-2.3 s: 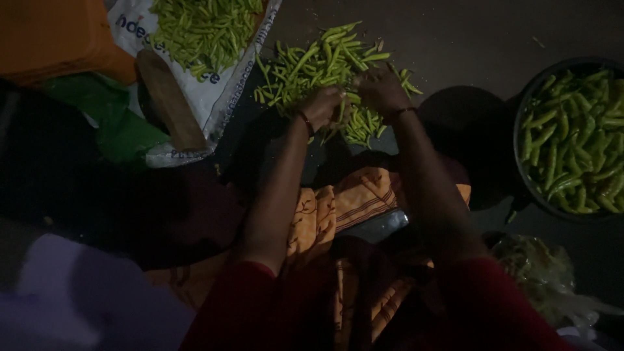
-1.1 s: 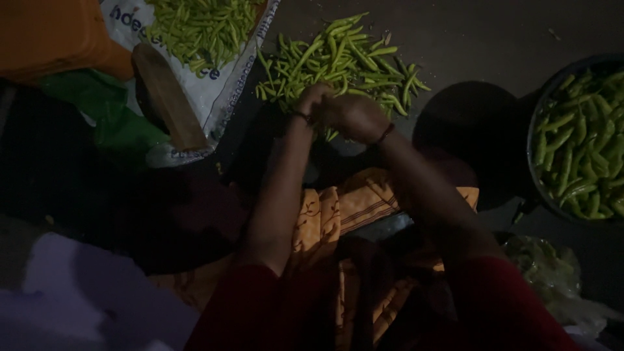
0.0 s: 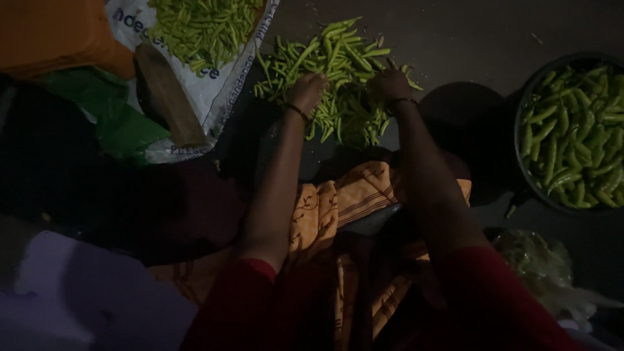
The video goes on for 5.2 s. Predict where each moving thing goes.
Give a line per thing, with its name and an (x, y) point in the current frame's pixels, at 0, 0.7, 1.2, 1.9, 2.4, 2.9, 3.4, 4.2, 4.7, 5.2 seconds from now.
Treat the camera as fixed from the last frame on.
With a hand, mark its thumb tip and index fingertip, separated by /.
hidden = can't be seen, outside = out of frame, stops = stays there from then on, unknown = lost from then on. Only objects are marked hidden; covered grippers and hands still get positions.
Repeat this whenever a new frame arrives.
left hand: (329, 67)/(334, 75) (333, 66)/(336, 67) (338, 61)/(341, 64) (364, 77)/(370, 87) (340, 73)/(339, 77) (347, 76)/(347, 74) (342, 74)/(343, 75) (334, 70)/(334, 71) (338, 80)/(338, 79) (338, 66)/(345, 70)
right hand: (357, 77)/(361, 83) (346, 94)/(355, 95) (333, 107)/(341, 102) (366, 46)/(364, 45) (330, 91)/(332, 82) outside (560, 116)/(621, 103) unknown

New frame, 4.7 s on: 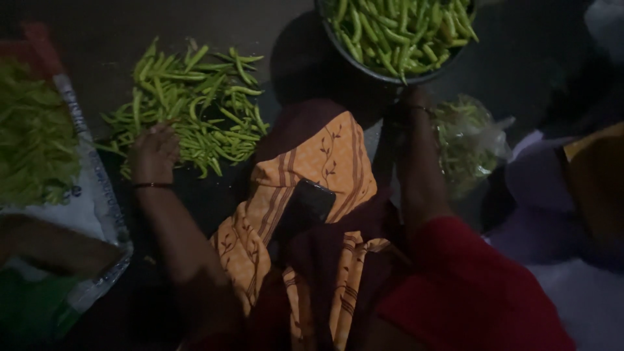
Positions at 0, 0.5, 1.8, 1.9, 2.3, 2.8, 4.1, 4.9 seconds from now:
left hand: (162, 111)/(165, 110) (143, 104)/(157, 100) (156, 120)/(166, 118) (159, 118)/(164, 115) (171, 103)/(179, 102) (190, 97)/(206, 110) (168, 94)/(176, 88) (141, 90)/(123, 90)
right hand: (398, 86)/(399, 85) (376, 129)/(381, 131) (179, 51)/(180, 40) (184, 69)/(178, 53) (196, 94)/(200, 84) (163, 99)/(165, 85) (160, 85)/(168, 80) (178, 81)/(186, 79)

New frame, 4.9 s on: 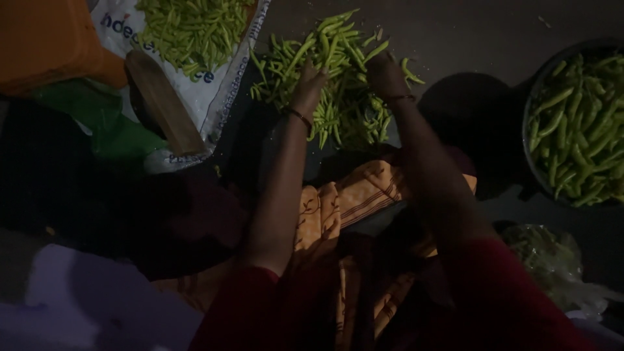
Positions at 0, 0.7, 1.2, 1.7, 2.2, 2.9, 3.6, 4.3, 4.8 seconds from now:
left hand: (334, 50)/(313, 38) (357, 75)/(362, 78) (329, 73)/(325, 86) (326, 49)/(308, 49) (342, 69)/(345, 77) (331, 69)/(335, 82) (325, 48)/(337, 54) (313, 57)/(325, 64) (354, 67)/(355, 70)
right hand: (354, 61)/(360, 63) (341, 64)/(347, 61) (315, 92)/(320, 85) (333, 82)/(336, 75) (325, 58)/(337, 53) (328, 78)/(330, 73) (326, 70)/(323, 72) (390, 77)/(402, 78) (343, 84)/(356, 76)

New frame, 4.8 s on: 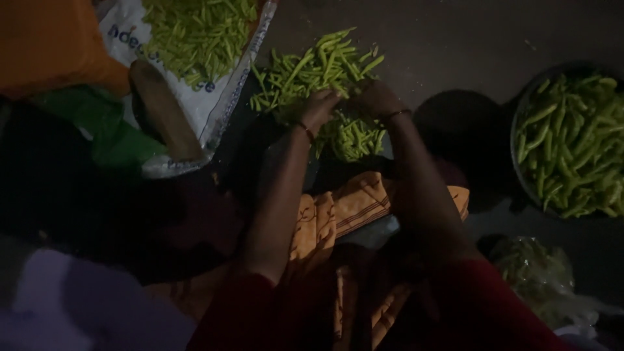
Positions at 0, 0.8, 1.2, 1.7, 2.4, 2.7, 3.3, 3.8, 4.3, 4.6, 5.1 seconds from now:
left hand: (350, 82)/(351, 84) (347, 82)/(339, 103) (321, 81)/(322, 84) (321, 73)/(318, 76) (333, 73)/(348, 84) (343, 78)/(341, 95) (329, 103)/(312, 115) (323, 98)/(320, 96) (322, 98)/(320, 97) (322, 94)/(321, 93) (353, 163)/(358, 161)
right hand: (339, 98)/(352, 90) (343, 80)/(344, 74) (340, 74)/(352, 73) (326, 115)/(338, 110) (353, 71)/(355, 73) (356, 66)/(358, 70) (349, 80)/(360, 74) (615, 97)/outside (563, 84)/(616, 77) (563, 97)/outside (384, 91)/(384, 81)

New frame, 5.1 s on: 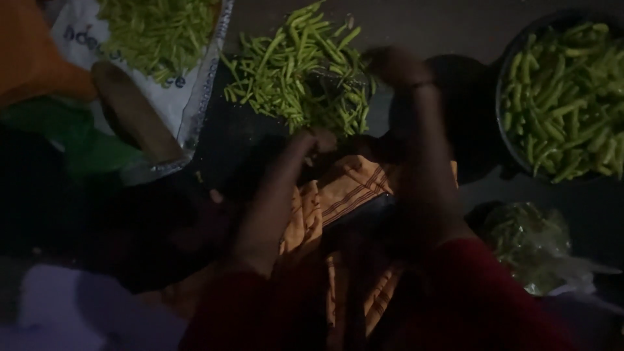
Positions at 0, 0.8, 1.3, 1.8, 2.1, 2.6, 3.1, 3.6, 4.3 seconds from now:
left hand: (338, 143)/(343, 141) (292, 67)/(298, 68) (288, 64)/(293, 65) (317, 59)/(320, 58) (329, 69)/(333, 79) (292, 82)/(297, 92) (286, 66)/(290, 58) (282, 58)/(284, 54) (292, 50)/(304, 55)
right hand: (361, 63)/(360, 53) (352, 47)/(351, 45) (343, 61)/(353, 52) (318, 56)/(319, 48) (323, 41)/(315, 42) (289, 109)/(277, 107) (307, 62)/(315, 50) (337, 73)/(346, 64) (318, 79)/(305, 67)

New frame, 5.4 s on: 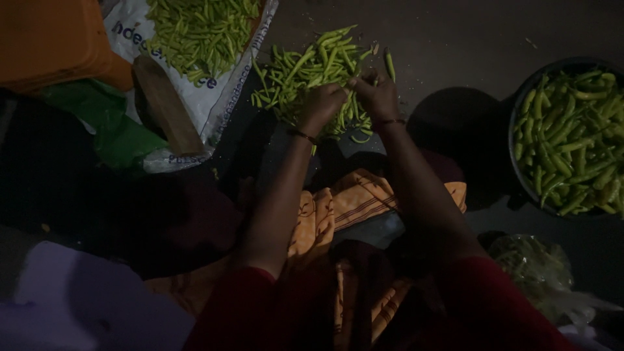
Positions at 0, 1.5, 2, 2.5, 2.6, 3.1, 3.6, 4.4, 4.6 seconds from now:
thick green chili: (390, 65) (390, 65) (390, 65) (390, 65) (384, 54) hidden hidden hidden hidden
left hand: (353, 83)/(342, 103) (360, 84)/(365, 87) (341, 85)/(343, 100) (321, 77)/(325, 77) (316, 75)/(319, 73) (337, 78)/(340, 75) (327, 88)/(336, 96) (313, 69)/(316, 68) (331, 70)/(333, 68)
right hand: (348, 72)/(353, 74) (363, 64)/(365, 74) (349, 67)/(361, 59) (375, 73)/(384, 75) (375, 70)/(385, 74) (326, 92)/(333, 91) (327, 84)/(331, 78) (328, 100)/(328, 87) (337, 80)/(341, 72)

